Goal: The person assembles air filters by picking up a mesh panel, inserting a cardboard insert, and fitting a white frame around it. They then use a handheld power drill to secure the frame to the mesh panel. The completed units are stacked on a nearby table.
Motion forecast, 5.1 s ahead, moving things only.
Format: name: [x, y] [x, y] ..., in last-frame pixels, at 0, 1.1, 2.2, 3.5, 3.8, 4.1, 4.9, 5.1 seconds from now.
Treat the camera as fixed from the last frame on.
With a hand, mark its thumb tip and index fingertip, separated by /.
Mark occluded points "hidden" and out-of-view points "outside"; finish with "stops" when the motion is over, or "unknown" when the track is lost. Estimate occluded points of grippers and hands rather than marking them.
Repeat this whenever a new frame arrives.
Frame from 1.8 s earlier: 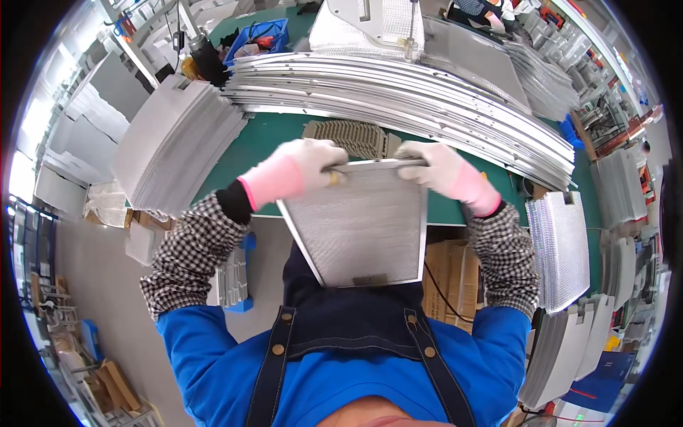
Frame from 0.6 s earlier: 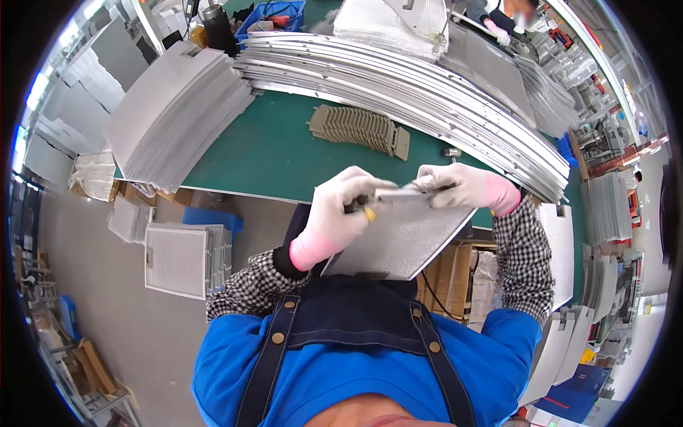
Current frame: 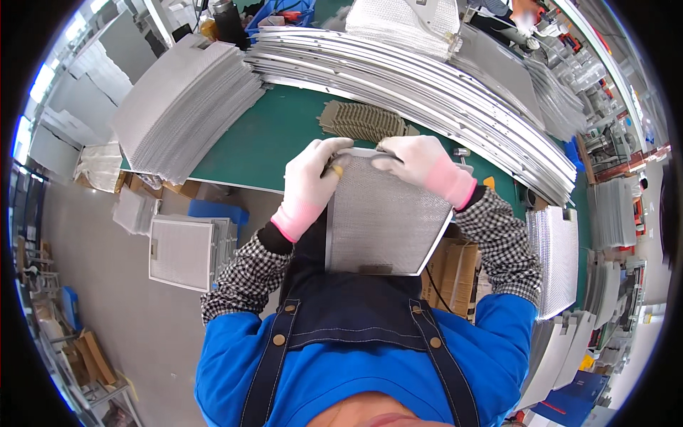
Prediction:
framed metal mesh filter: [382, 216] [413, 215] [370, 147] [239, 103] [245, 104] [239, 112] [405, 158] [402, 157]
mallet with black handle: [464, 163] [464, 163] [464, 163] outside outside [399, 6] [387, 4] [355, 63]
left hand: [344, 157]/[347, 138] [387, 121]/[384, 125] [289, 82]/[282, 83] [361, 75]/[342, 45] [348, 75]/[328, 35] [347, 73]/[327, 41] [360, 86]/[328, 90] [361, 87]/[330, 91]
right hand: [375, 165]/[378, 146] [411, 180]/[409, 127] [431, 141]/[428, 124] [468, 15]/outside [433, 24]/outside [411, 36]/[388, 2] [384, 56]/[370, 30] [382, 74]/[364, 51]

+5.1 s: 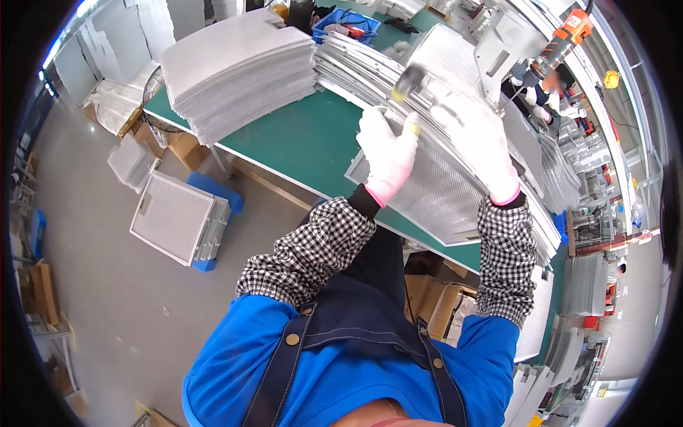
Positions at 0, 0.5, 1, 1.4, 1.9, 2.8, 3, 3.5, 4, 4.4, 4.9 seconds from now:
framed metal mesh filter: [429, 187] [433, 184] [435, 189] [432, 187] [339, 94] [419, 185] [436, 192] [426, 185] [425, 186] [425, 186] [415, 183]
mallet with black handle: [440, 101] [514, 67] [454, 86] [447, 102] [542, 109] [480, 243] stops
power drill with gray attachment: [528, 45] [528, 45] [528, 45] [528, 45] [528, 45] [528, 45] [538, 57] [502, 35] [478, 25] [463, 24] [431, 35]
left hand: [415, 119]/[387, 113] [423, 115]/[393, 111] [427, 110]/[396, 102] [420, 111]/[392, 103] [437, 97]/[429, 79] [372, 85]/[366, 94] [400, 114]/[394, 116] [409, 111]/[397, 110] [411, 115]/[396, 109] [412, 118]/[397, 111] [413, 118]/[403, 114]
right hand: [445, 115]/[438, 92] [477, 87]/[477, 67] [457, 109]/[455, 86] [447, 111]/[446, 89] [511, 109]/[513, 85] [534, 107]/[540, 89] [545, 26]/[543, 26] [526, 11]/[526, 5] [505, 13]/outside [497, 13]/outside [441, 13]/outside

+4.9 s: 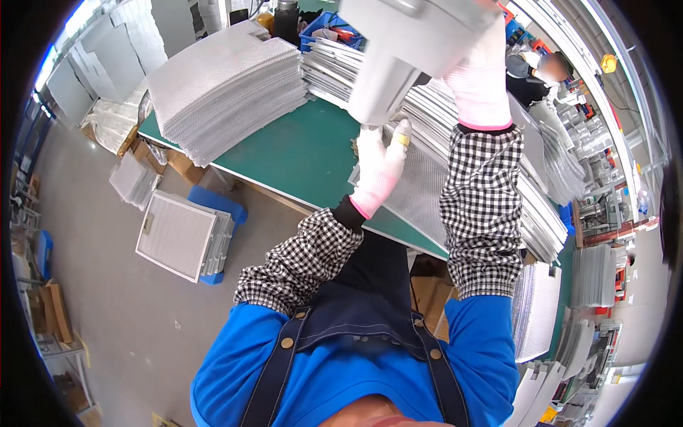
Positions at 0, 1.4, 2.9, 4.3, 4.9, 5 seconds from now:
framed metal mesh filter: [414, 192] [396, 212] [400, 252] [400, 265] [368, 220] [350, 208]
power drill with gray attachment: [411, 43] [558, 134] [505, 145] [477, 164] [526, 92] [520, 63]
left hand: [407, 125]/[396, 120] [317, 226]/[317, 215] [416, 222]/[429, 199] [397, 227]/[406, 213] [311, 231]/[312, 236] [291, 222]/[297, 230]
right hand: [425, 10]/outside [594, 90]/[592, 81] [539, 91]/[524, 85] [501, 112]/[498, 104] [566, 96]/[563, 77] [553, 123]/[560, 117]

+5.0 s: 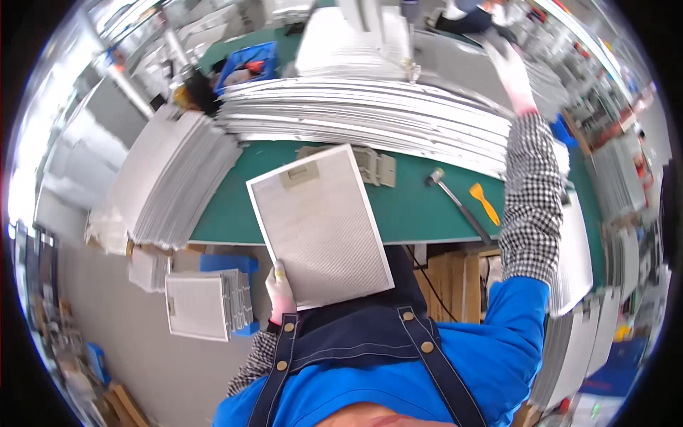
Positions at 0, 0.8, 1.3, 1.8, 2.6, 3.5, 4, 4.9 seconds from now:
framed metal mesh filter: [320, 230] [115, 292] [191, 302] [182, 307] stops
notched silver mesh sheet: [144, 165] [144, 165] [144, 165] [144, 165] [155, 154] [77, 121] [365, 214] [350, 235]
thin gray mesh sheet: hidden hidden hidden hidden [499, 84] [534, 146] [370, 230] [351, 235]
left hand: [276, 262]/[288, 265] [130, 341]/[132, 337] [196, 334]/[205, 338] [154, 308]/[146, 316] [222, 111]/[206, 95] unknown
right hand: [486, 46]/[493, 35] [509, 92]/[521, 86] [552, 75]/[552, 76] [518, 100]/[528, 98] [543, 87]/[550, 93] [580, 166]/[581, 146] [427, 223]/[418, 207] [386, 41]/[393, 32]

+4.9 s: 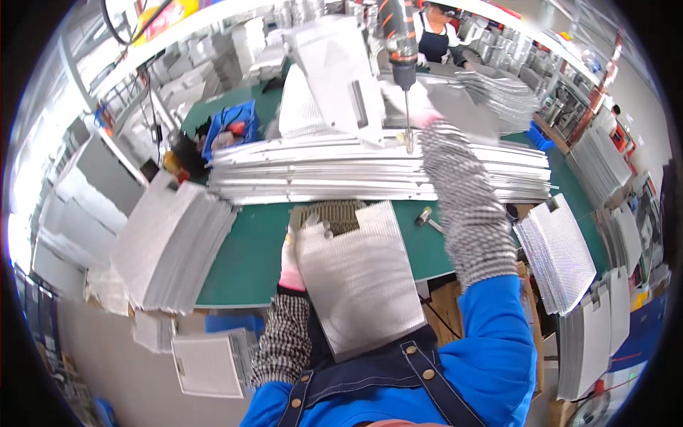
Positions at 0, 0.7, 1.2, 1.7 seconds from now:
shiny white mesh sheet: [309, 101] [366, 48] [339, 93] [361, 62]
left hand: [289, 225]/[317, 219] [305, 217]/[335, 214] [310, 214]/[339, 213] [306, 218]/[336, 213]
right hand: [379, 84]/[385, 74] [395, 52]/[403, 37] [375, 79]/[387, 68] [399, 38]/[402, 24]

